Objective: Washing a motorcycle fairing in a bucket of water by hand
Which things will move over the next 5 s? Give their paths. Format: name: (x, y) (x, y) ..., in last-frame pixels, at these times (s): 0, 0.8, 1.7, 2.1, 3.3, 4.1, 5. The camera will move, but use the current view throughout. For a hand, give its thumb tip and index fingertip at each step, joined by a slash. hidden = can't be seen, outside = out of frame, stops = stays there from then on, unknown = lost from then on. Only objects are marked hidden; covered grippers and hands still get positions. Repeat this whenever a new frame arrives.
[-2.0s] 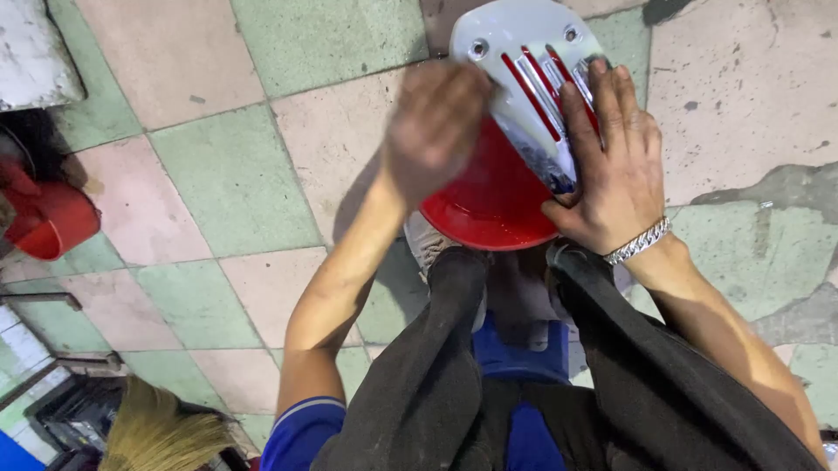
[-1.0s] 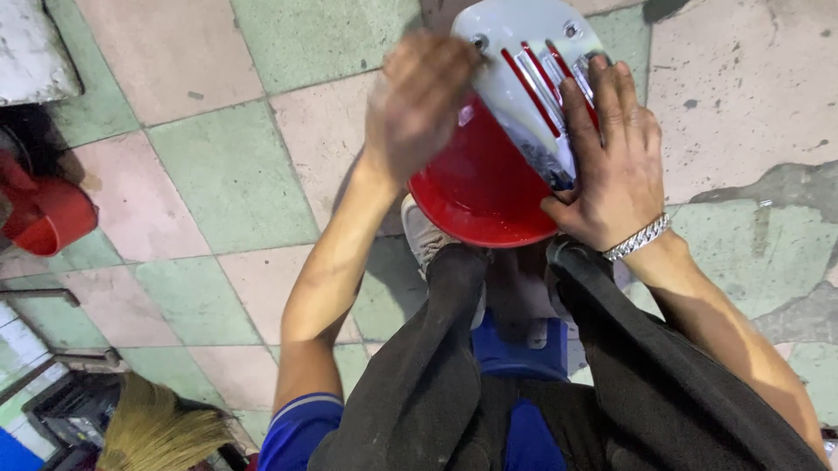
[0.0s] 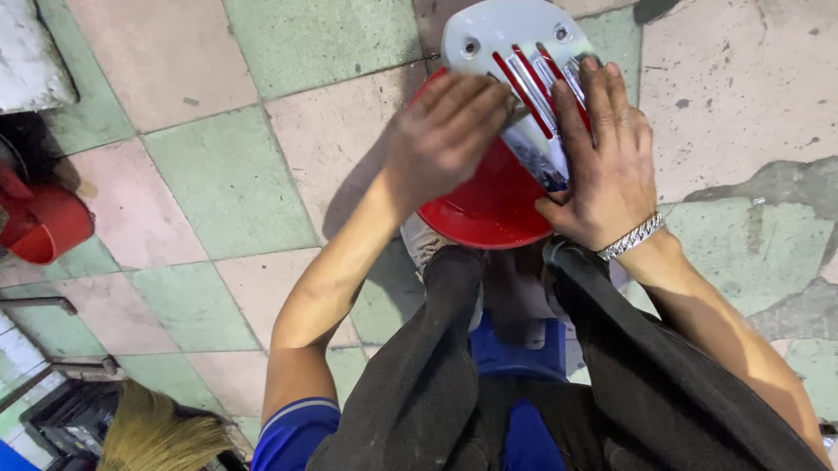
dark sandpaper piece: (505, 106) (492, 99) (496, 109) (474, 82) (462, 64) (479, 80) (480, 76)
left hand: (505, 124)/(510, 107) (489, 115)/(501, 104) (476, 107)/(490, 94) (456, 88)/(480, 84) (465, 77)/(463, 58) (462, 82)/(488, 79) (466, 76)/(494, 73)

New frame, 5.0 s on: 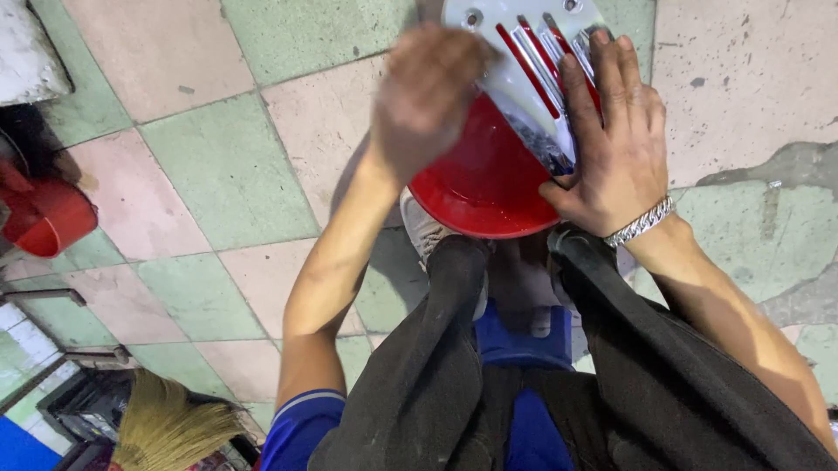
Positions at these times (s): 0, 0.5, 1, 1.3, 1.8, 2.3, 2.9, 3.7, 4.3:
dark sandpaper piece: (482, 58) (525, 114) (473, 52) (480, 63) (460, 54) (456, 62) (458, 57) (456, 59) (462, 54)
left hand: (466, 58)/(497, 54) (522, 130)/(530, 114) (463, 65)/(483, 50) (480, 82)/(486, 61) (463, 72)/(463, 51) (446, 77)/(463, 71) (459, 67)/(459, 49) (454, 68)/(460, 58) (467, 68)/(466, 59)

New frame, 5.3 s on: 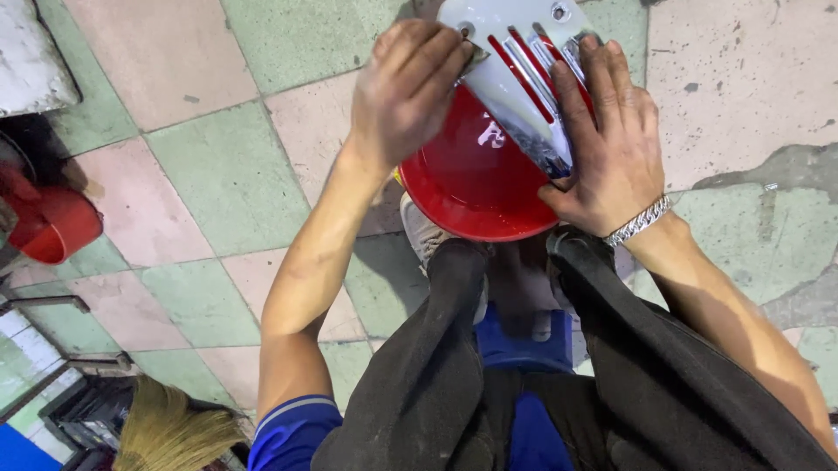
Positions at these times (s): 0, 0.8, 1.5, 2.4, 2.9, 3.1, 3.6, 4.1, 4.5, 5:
slotted chrome motorcycle cover: (526, 72) (531, 68) (527, 71) (526, 71) (526, 71) (524, 72) (528, 77) (520, 105) (523, 123) (520, 142)
dark sandpaper piece: (467, 55) (460, 35) (494, 79) (503, 86) (517, 132) (484, 141) (458, 145) (429, 150) (492, 137) (518, 160)
left hand: (463, 62)/(468, 50) (457, 53)/(461, 33) (487, 95)/(506, 83) (495, 109)/(516, 95) (509, 145)/(523, 133) (480, 147)/(486, 140) (483, 157)/(490, 144) (428, 147)/(423, 130) (487, 176)/(494, 141) (521, 192)/(531, 177)
right hand: (538, 187)/(566, 65) (542, 186)/(570, 61) (542, 185)/(567, 62) (527, 183)/(567, 63) (546, 183)/(568, 63) (541, 186)/(564, 63) (542, 190)/(567, 74) (538, 222)/(555, 104) (554, 242)/(560, 118) (558, 246)/(547, 132)

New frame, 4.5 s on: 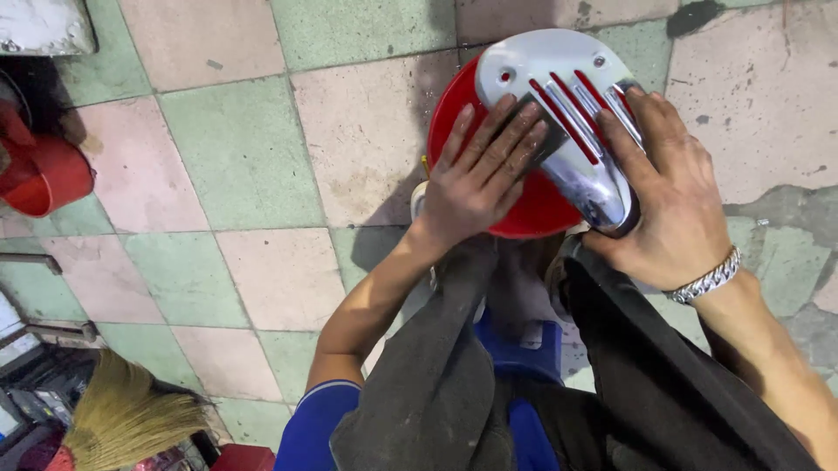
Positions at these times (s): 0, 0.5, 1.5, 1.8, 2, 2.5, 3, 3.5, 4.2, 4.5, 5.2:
slotted chrome motorcycle cover: (568, 118) (556, 140) (559, 143) (563, 142) (559, 141) (553, 144) (595, 161) (604, 169) (593, 167) (595, 163) (592, 158)
dark sandpaper piece: (536, 128) (552, 157) (538, 156) (520, 134) (520, 139) (530, 152) (551, 137) (542, 117) (535, 111) (565, 137) (539, 130)
left hand: (524, 166)/(539, 131) (549, 189)/(564, 173) (546, 199)/(566, 180) (524, 175)/(540, 147) (520, 176)/(536, 152) (523, 197)/(546, 169) (552, 181)/(568, 153) (544, 169)/(562, 145) (523, 149)/(535, 131) (552, 174)/(584, 167) (524, 177)/(554, 153)
right hand: (579, 237)/(608, 115) (580, 244)/(586, 130) (576, 241)/(590, 122) (576, 239)/(600, 119) (580, 243)/(596, 120) (568, 240)/(603, 122) (618, 267)/(661, 172) (627, 262)/(644, 188) (645, 247)/(654, 194) (670, 225)/(659, 192) (680, 246)/(657, 198)

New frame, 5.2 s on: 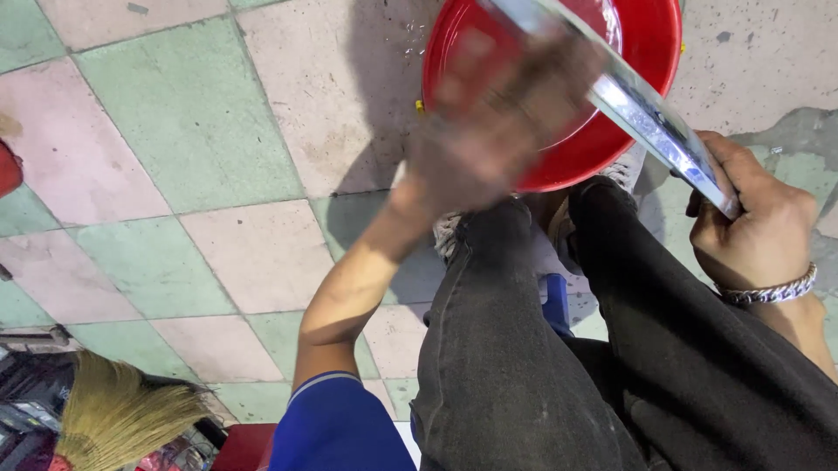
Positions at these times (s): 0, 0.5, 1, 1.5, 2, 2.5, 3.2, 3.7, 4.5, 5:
slotted chrome motorcycle cover: (615, 92) (610, 91) (550, 54) (533, 47) (524, 50) (521, 54) stops
dark sandpaper piece: (566, 58) (517, 11) (529, 42) (455, 23) (457, 34) (453, 29) (447, 22) (447, 27) (480, 42) (492, 60)
left hand: (545, 121)/(588, 86) (533, 87)/(540, 38) (530, 107)/(549, 68) (475, 65)/(457, 18) (470, 54)/outside (463, 108)/(454, 20) (444, 82)/outside (439, 87)/outside (479, 84)/(459, 5) (483, 82)/(495, 22)
right hand: (720, 188)/(696, 134) (720, 187)/(697, 122) (640, 113)/(634, 65) (647, 118)/(633, 68) (635, 112)/(627, 74) (636, 106)/(630, 75) (640, 106)/(627, 77) (629, 104)/(623, 76) (633, 104)/(627, 76) (623, 99)/(624, 75)

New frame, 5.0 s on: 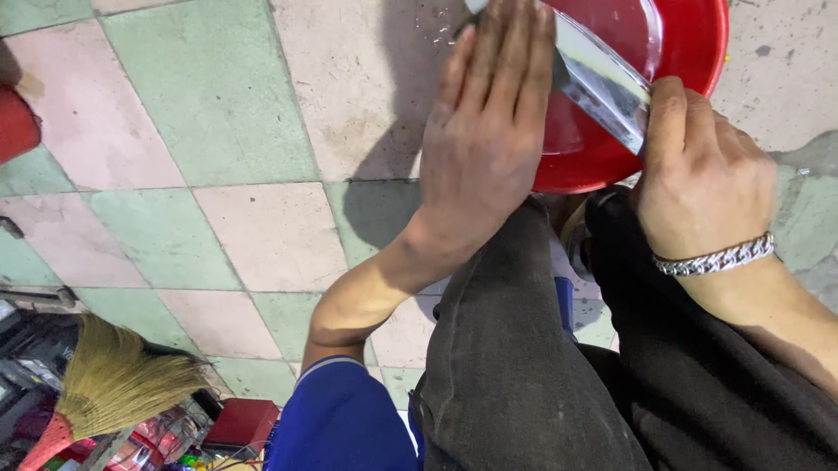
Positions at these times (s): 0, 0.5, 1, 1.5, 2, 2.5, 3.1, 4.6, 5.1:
dark sandpaper piece: (534, 55) (527, 41) (510, 39) (471, 21) (499, 28) (486, 35) (490, 55) (489, 31) (487, 16)
left hand: (522, 78)/(543, 15) (523, 68)/(553, 19) (503, 66)/(553, 30) (467, 44)/outside (513, 59)/(492, 3) (477, 41)/(487, 8) (482, 70)/(490, 24) (486, 51)/(486, 13) (488, 38)/(482, 13)
right hand: (664, 106)/(668, 81) (668, 104)/(671, 82) (657, 100)/(669, 80) (653, 100)/(667, 77) (680, 114)/(667, 79) (677, 114)/(667, 84) (672, 116)/(668, 78) (675, 115)/(667, 82) (669, 106)/(669, 81)

